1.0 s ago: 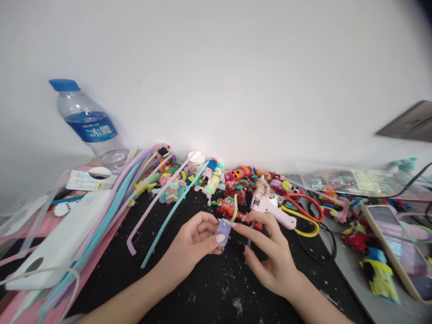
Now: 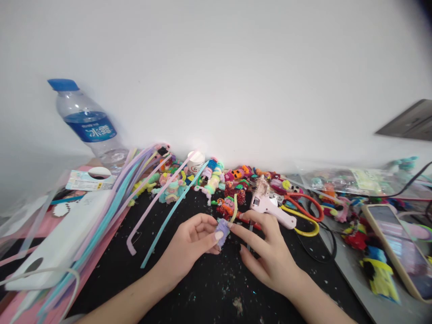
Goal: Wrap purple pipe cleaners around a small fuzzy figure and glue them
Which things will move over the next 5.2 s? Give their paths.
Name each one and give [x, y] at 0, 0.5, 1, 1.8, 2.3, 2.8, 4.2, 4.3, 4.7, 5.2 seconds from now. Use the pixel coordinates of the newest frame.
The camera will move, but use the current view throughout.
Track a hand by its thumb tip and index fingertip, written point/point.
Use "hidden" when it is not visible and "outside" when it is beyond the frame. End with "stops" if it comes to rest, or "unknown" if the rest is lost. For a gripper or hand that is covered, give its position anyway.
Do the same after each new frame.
small purple fuzzy figure: [222, 231] [221, 234] [220, 236] [212, 224] [213, 225] [211, 224] [213, 226] [213, 227] [210, 221] [211, 221]
short pale yellow pipe cleaner piece: [236, 209] [236, 209] [236, 209] [236, 209] [243, 210] [249, 215] [254, 215] [252, 216] [245, 226] [245, 226]
left hand: [224, 232]/[218, 228] [220, 228]/[218, 227] [222, 232]/[215, 231] [210, 227]/[206, 222] [210, 228]/[208, 224] [208, 228]/[206, 224] [210, 229]/[207, 226] [209, 229]/[207, 227] [209, 225]/[205, 222] [208, 227]/[205, 223]
right hand: [247, 242]/[230, 227] [248, 245]/[228, 230] [248, 249]/[225, 236] [246, 226]/[236, 215] [251, 222]/[247, 215] [255, 224]/[250, 215] [259, 226]/[247, 208] [258, 227]/[246, 209] [256, 227]/[243, 211] [259, 232]/[240, 221]

